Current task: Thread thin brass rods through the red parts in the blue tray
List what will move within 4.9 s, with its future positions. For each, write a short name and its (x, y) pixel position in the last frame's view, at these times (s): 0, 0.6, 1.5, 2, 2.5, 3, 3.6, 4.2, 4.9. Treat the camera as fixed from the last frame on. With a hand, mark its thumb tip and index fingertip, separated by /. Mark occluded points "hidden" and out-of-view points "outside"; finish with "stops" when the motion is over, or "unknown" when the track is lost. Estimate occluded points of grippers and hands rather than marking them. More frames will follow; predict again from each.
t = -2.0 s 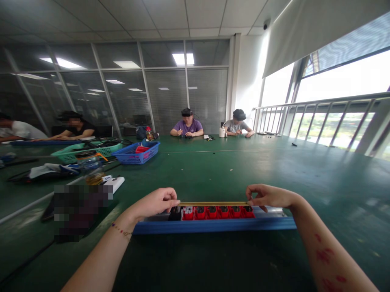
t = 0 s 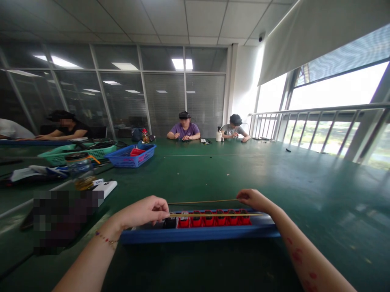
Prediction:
thin brass rod: (213, 214) (215, 209) (205, 200) (207, 199) stops
thin brass rod: (201, 216) (201, 216) (201, 216) (201, 214) (213, 185) (206, 197) (206, 198) (206, 199) (208, 200)
left hand: (171, 215)/(167, 219) (174, 202)/(172, 205) (173, 201)/(171, 203) (175, 201)/(178, 202) (177, 204)/(178, 204) (176, 203)/(181, 195) (177, 203)/(183, 195) (175, 205)/(177, 204) (176, 204)/(180, 198)
right hand: (240, 201)/(237, 200) (241, 202)/(238, 202) (250, 203)/(247, 201) (253, 215)/(253, 216) (251, 185)/(248, 191) (236, 197)/(234, 200) (238, 203)/(229, 198) (238, 200)/(235, 199) (244, 199)/(240, 198)

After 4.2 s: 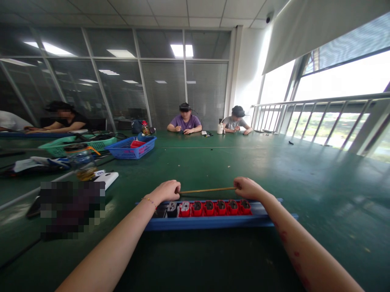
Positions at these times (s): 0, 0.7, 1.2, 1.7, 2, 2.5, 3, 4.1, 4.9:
thin brass rod: (207, 191) (210, 188) (207, 199) (211, 200) (211, 200) (210, 201) (212, 196) (210, 191) (205, 191)
thin brass rod: (207, 191) (209, 190) (207, 199) (210, 202) (211, 202) (211, 203) (215, 201) (212, 202) (212, 202)
thin brass rod: (207, 190) (209, 190) (207, 200) (210, 203) (211, 203) (210, 204) (209, 203) (202, 204) (202, 204)
left hand: (176, 195)/(178, 194) (177, 194)/(181, 188) (176, 192)/(172, 193) (178, 195)/(177, 195) (179, 197)/(177, 197) (177, 198)/(176, 202) (177, 198)/(176, 201) (169, 206)/(165, 209) (166, 202)/(165, 207)
right hand: (239, 191)/(236, 190) (246, 189)/(242, 188) (245, 198)/(238, 195) (248, 200)/(242, 200) (246, 199)/(241, 198) (245, 200)/(240, 200) (246, 189)/(244, 193) (242, 191)/(241, 189) (241, 190)/(234, 190)

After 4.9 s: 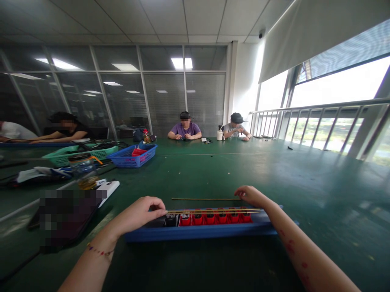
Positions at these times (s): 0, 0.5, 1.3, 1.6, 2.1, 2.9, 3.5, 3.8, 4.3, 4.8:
thin brass rod: (206, 199) (206, 199) (206, 199) (206, 199) (206, 199) (209, 199) (210, 200) (212, 196) (210, 187) (195, 196)
thin brass rod: (212, 210) (213, 203) (206, 202) (206, 202) (206, 202) (209, 202) (210, 202) (212, 196) (210, 188) (195, 196)
thin brass rod: (202, 213) (202, 213) (208, 212) (211, 213) (213, 200) (210, 204) (210, 202) (211, 196) (209, 189) (195, 196)
left hand: (167, 210)/(166, 216) (167, 196)/(168, 198) (176, 217)/(175, 218) (175, 213)/(174, 214) (172, 200)/(173, 203) (181, 206)/(179, 206) (180, 205)/(184, 204) (186, 196)/(187, 200) (172, 193)/(171, 201) (174, 195)/(175, 203)
right hand: (241, 197)/(235, 197) (242, 192)/(235, 198) (238, 201)/(236, 202) (242, 201)/(235, 198) (243, 200)/(236, 202) (244, 197)/(234, 194) (240, 200)/(234, 199) (240, 201)/(234, 199) (244, 176)/(236, 180) (229, 189)/(235, 204)

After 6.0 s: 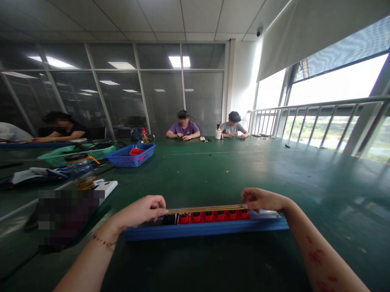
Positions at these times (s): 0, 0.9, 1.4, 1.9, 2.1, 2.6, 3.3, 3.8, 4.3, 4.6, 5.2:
thin brass rod: (206, 207) (208, 201) (216, 194) (203, 201) stops
thin brass rod: (206, 208) (210, 209) (211, 208) (211, 208) (210, 207) (203, 195) (204, 197) (204, 199) stops
thin brass rod: (205, 210) (204, 211) (202, 210) (202, 210) (202, 210) (202, 210) (202, 210) (202, 210) (202, 210) (202, 209) (210, 196)
left hand: (168, 210)/(164, 213) (170, 209)/(168, 212) (168, 208)/(163, 216) (165, 209)/(163, 215) (166, 206)/(166, 211) (159, 186)/(161, 191) (170, 203)/(168, 203) (173, 201)/(172, 202) stops
right hand: (245, 207)/(244, 203) (243, 191)/(249, 198) (251, 177)/(253, 187) (240, 199)/(240, 199) (241, 201)/(240, 201) (241, 201)/(241, 201) (242, 201)/(235, 200) (242, 201)/(236, 200) (242, 190)/(242, 194) (250, 210)/(250, 208) (250, 184)/(249, 194)

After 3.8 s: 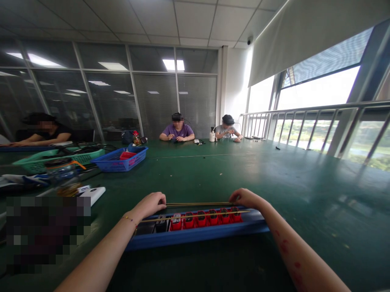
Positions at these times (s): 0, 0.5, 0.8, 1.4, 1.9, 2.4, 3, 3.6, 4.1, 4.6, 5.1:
thin brass rod: (198, 205) (198, 205) (198, 205) (198, 205) (198, 205) (197, 205) (196, 204) (195, 194) (196, 205) (199, 211) (200, 211)
thin brass rod: (198, 203) (199, 203) (199, 204) (199, 204) (199, 204) (197, 204) (196, 204) (196, 194) (197, 206) (199, 212) (200, 213)
thin brass rod: (194, 216) (194, 216) (194, 215) (202, 200) (200, 202) (197, 203) (195, 204) (195, 195) (196, 207) (199, 213) (200, 214)
left hand: (165, 206)/(164, 207) (164, 207)/(162, 208) (164, 206)/(162, 207) (164, 206)/(164, 207) (164, 205)/(164, 207) (169, 211)/(166, 206) (160, 209)/(166, 208) (168, 199)/(172, 194) (165, 207)/(166, 209) (165, 214)/(163, 217) (164, 216)/(161, 216)
right hand: (236, 204)/(230, 203) (235, 193)/(235, 197) (242, 213)/(243, 210) (242, 187)/(242, 196) (236, 198)/(239, 204) (228, 203)/(230, 201) (229, 202)/(225, 203) (229, 197)/(228, 194) (230, 200)/(232, 202) (235, 209)/(235, 206) (235, 205)/(235, 207)

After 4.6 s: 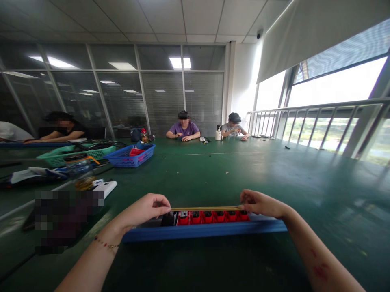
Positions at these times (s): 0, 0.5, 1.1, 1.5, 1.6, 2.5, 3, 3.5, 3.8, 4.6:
thin brass rod: (206, 207) (207, 207) (210, 206) (217, 192) (218, 190) (203, 196) stops
thin brass rod: (206, 208) (207, 209) (210, 209) (213, 208) (213, 208) (209, 209) (210, 208) (213, 206) (207, 187) (207, 195)
left hand: (173, 209)/(171, 211) (172, 211)/(169, 210) (173, 212)/(173, 211) (172, 211)/(173, 207) (172, 210)/(172, 208) (163, 211)/(162, 216) (163, 210)/(163, 214) (170, 202)/(169, 205) (167, 187)/(168, 187) (174, 198)/(176, 194)
right hand: (242, 208)/(242, 204) (242, 204)/(242, 205) (245, 206)/(250, 210) (257, 177)/(263, 188) (258, 177)/(263, 188) (240, 198)/(237, 200) (237, 193)/(235, 191) (237, 195)/(236, 195) (244, 178)/(242, 181) (253, 217)/(251, 215)

